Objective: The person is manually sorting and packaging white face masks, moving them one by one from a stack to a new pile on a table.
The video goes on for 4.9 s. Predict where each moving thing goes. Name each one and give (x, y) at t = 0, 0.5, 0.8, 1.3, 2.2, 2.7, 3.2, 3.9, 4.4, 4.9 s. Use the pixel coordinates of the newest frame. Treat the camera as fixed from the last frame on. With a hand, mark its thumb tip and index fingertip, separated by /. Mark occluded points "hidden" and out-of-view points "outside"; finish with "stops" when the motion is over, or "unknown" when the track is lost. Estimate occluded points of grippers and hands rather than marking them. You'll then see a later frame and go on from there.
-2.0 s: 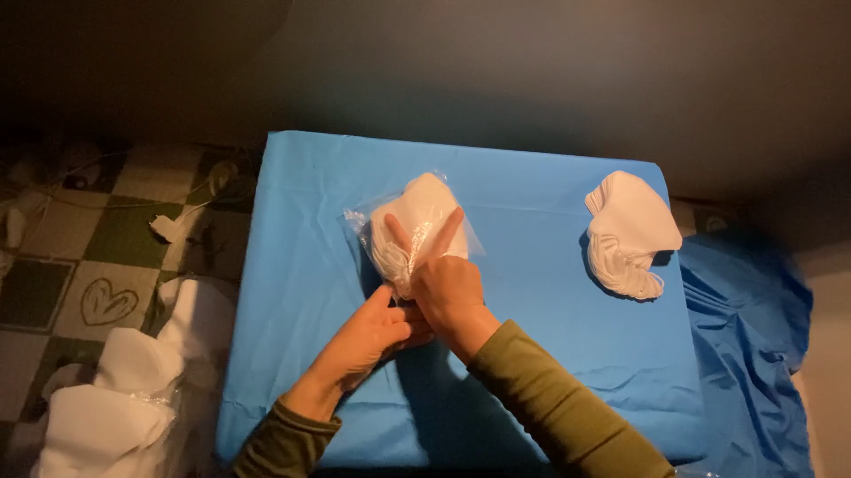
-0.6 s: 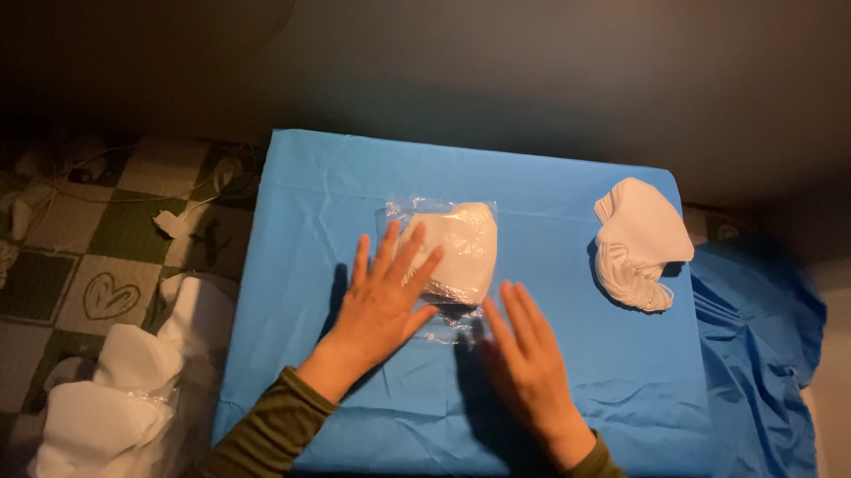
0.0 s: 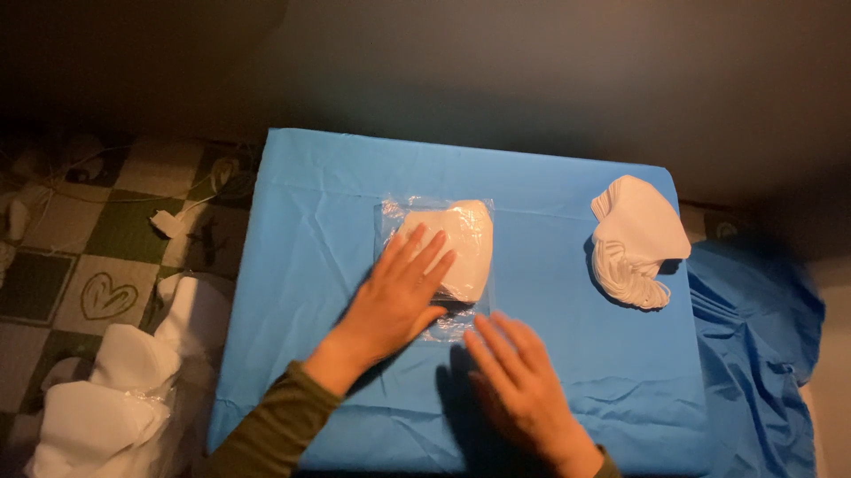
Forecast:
clear plastic bag of white masks: (449, 255) (439, 252) (439, 250) (438, 248) (180, 351) (108, 409) hidden hidden hidden hidden
stack of white face masks: (637, 240) (637, 240) (637, 240) (637, 240) (637, 240) (637, 240) (637, 240) (622, 251) (627, 262) (619, 257)
left hand: (444, 308)/(453, 255) (373, 287)/(399, 289) (411, 321)/(403, 296) (395, 282)/(382, 275) (132, 455)/(117, 424) outside unknown
right hand: (473, 372)/(468, 336) (481, 330)/(476, 315) (490, 309)/(483, 307) (479, 285)/(484, 283) (445, 340)/(443, 349) (456, 363)/(447, 359) (664, 290)/(662, 271) (631, 254)/(659, 242) (639, 266)/(686, 244) (679, 265)/(678, 261)

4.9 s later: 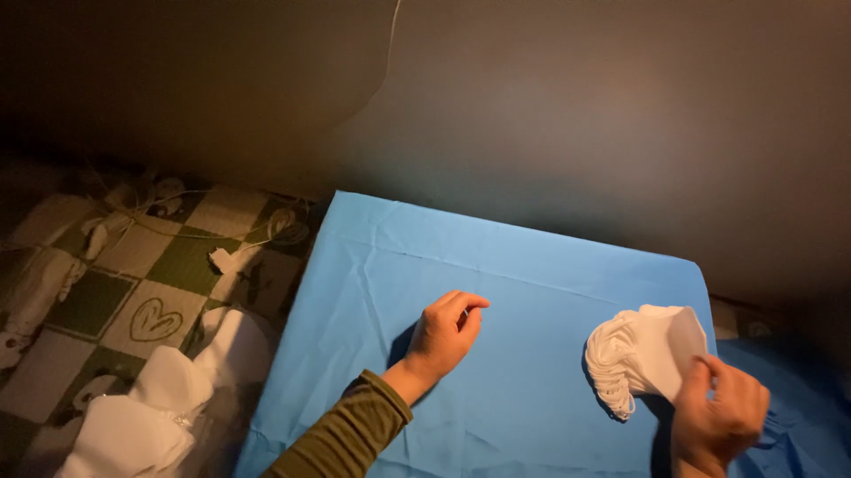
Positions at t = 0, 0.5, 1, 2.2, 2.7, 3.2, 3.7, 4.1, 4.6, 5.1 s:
white face mask: (669, 349) (581, 359) (526, 334) (511, 329) (511, 329) (511, 329) hidden hidden hidden hidden
white face mask: hidden hidden hidden (669, 343) (665, 345) (550, 343) (515, 331) stops
left hand: (471, 310)/(484, 308) (501, 349)/(502, 293) (472, 312)/(477, 298) (456, 302)/(467, 294) (454, 302)/(466, 295) (498, 351)/(491, 287) (461, 316)/(468, 293) (447, 320)/(457, 310) (461, 312)/(457, 298) (461, 306)/(455, 288)
right hand: (708, 364)/(706, 360) (627, 391)/(628, 368) (564, 352)/(573, 315) (662, 369)/(717, 352) (690, 364)/(692, 359) (598, 371)/(603, 339) (552, 348)/(558, 312) (540, 346)/(535, 327) (677, 366)/(719, 350) (674, 371)/(711, 360)

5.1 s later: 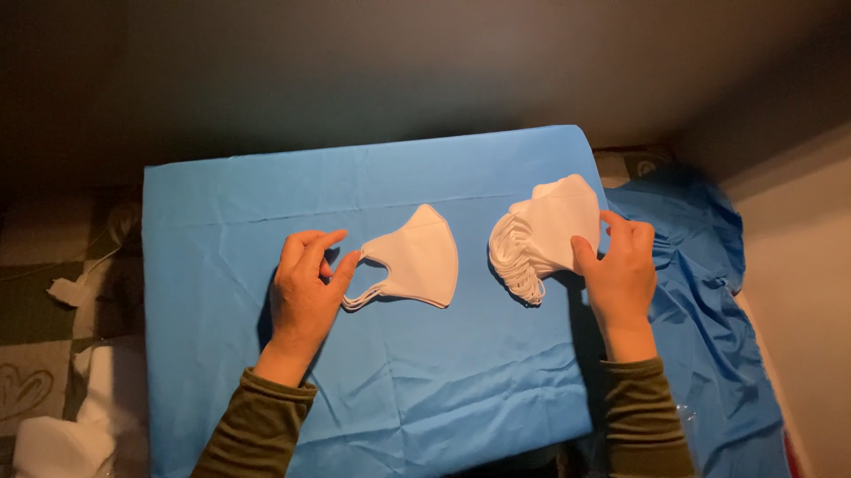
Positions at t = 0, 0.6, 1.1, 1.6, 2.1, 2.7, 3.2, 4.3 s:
white face mask: (564, 223) (468, 261) (416, 258) (417, 258) (417, 258) (417, 258) hidden hidden
white face mask: hidden hidden hidden hidden (563, 226) (554, 228) (433, 252) (417, 258)
left hand: (354, 253)/(341, 236) (390, 285)/(371, 229) (357, 264)/(358, 243) (360, 267)/(354, 251) (337, 246)/(340, 239) (346, 251)/(344, 237) (367, 262)/(362, 232) (358, 260)/(353, 235)
right hand: (577, 242)/(606, 220) (514, 284)/(504, 269) (459, 268)/(450, 235) (497, 257)/(497, 234) (573, 241)/(602, 221) (586, 239)/(585, 233) (475, 261)/(481, 226) (581, 241)/(608, 217)

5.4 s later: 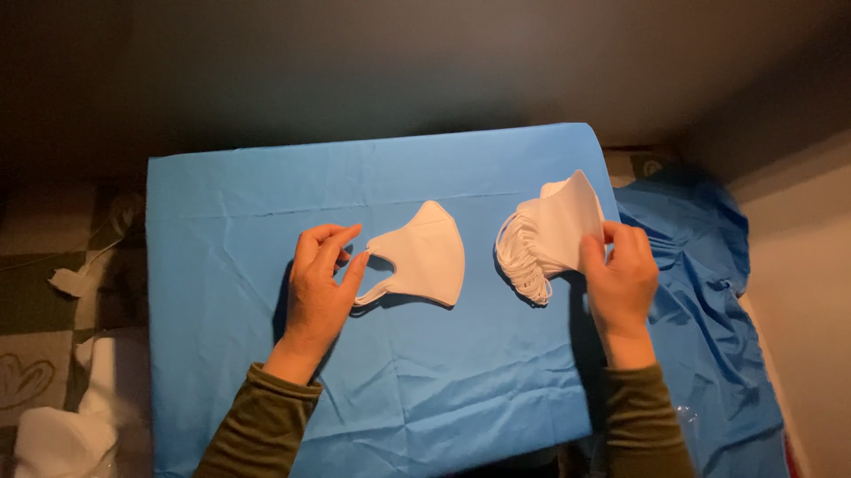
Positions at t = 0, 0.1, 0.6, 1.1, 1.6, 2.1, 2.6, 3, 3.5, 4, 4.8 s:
white face mask: (569, 222) (565, 228) (431, 251) (422, 255) (425, 255) (425, 255) (425, 255) (425, 255) hidden hidden hidden
white face mask: hidden hidden hidden hidden (572, 227) (572, 227) (570, 224) (525, 244) (414, 262) (408, 263) (395, 262)
left hand: (365, 256)/(357, 230) (370, 259)/(358, 228) (370, 260)/(362, 224) (366, 270)/(364, 242) (372, 260)/(359, 236) (365, 254)/(357, 235) (367, 252)/(358, 230) (384, 262)/(371, 227) (371, 258)/(371, 230) (365, 262)/(365, 241) (371, 271)/(365, 250)
right hand: (589, 235)/(598, 228) (597, 238)/(592, 233) (479, 266)/(483, 229) (464, 266)/(452, 248) (582, 234)/(603, 210) (576, 241)/(606, 213) (593, 242)/(604, 228) (587, 264)/(577, 244) (475, 274)/(475, 232) (467, 272)/(454, 246) (462, 265)/(455, 241)

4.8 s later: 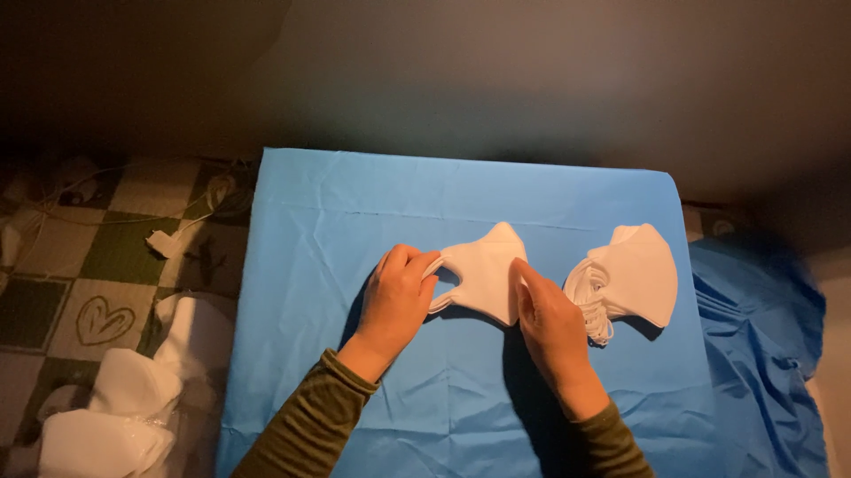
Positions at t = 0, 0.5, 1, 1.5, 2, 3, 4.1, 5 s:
white face mask: hidden (641, 269) (641, 269) (643, 265) (537, 301) (490, 274) stops
white face mask: hidden hidden hidden hidden hidden hidden (643, 271) (567, 293)
left hand: (434, 279)/(432, 259) (420, 252)/(417, 231) (417, 252)/(417, 232) (418, 253)/(420, 233) (475, 307)/(462, 243) (430, 268)/(437, 252) (421, 256)/(425, 241) (473, 303)/(451, 232)
right hand: (523, 289)/(520, 264) (645, 291)/(683, 265) (640, 292)/(682, 269) (645, 292)/(681, 271) (595, 340)/(584, 313) (528, 297)/(529, 264) (650, 292)/(679, 273) (621, 319)/(621, 300)

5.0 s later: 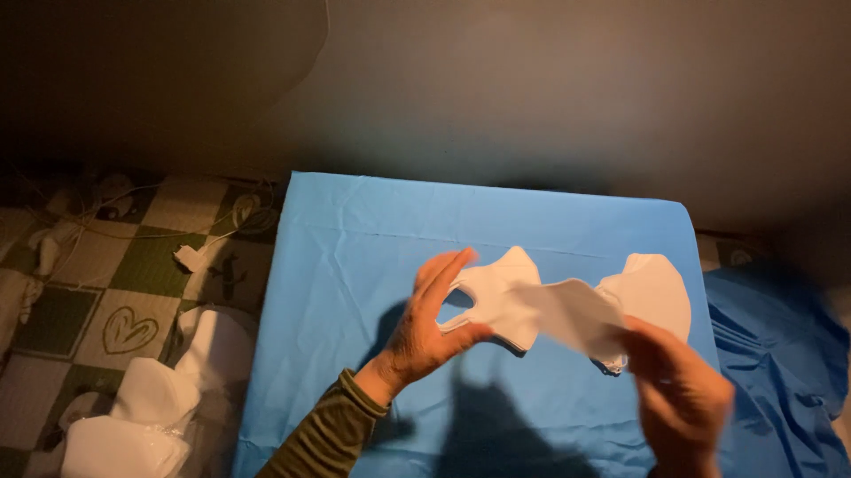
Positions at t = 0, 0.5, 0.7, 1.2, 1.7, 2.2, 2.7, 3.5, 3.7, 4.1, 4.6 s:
white face mask: (577, 317) (516, 299) (508, 299) (501, 297) (506, 300) (506, 300) (506, 300) hidden hidden hidden hidden
white face mask: hidden hidden hidden hidden (657, 300) (657, 300) (656, 297) (529, 302) (519, 295) (502, 296) (504, 298)
left hand: (484, 323)/(464, 254) (450, 290)/(456, 260) (443, 290)/(455, 266) (445, 298)/(449, 274) (450, 291)/(451, 273) (453, 287)/(452, 273) (461, 290)/(453, 264) (478, 321)/(472, 262) (452, 288)/(456, 259) (447, 300)/(452, 272) (454, 299)/(449, 269)
right hand: (631, 345)/(632, 325) (563, 324)/(565, 287) (556, 326)/(551, 287) (544, 317)/(537, 289) (675, 321)/(704, 297) (669, 320)/(694, 308) (701, 323)/(700, 313) (576, 334)/(568, 299) (559, 321)/(564, 285) (540, 321)/(539, 291) (573, 320)/(576, 290)

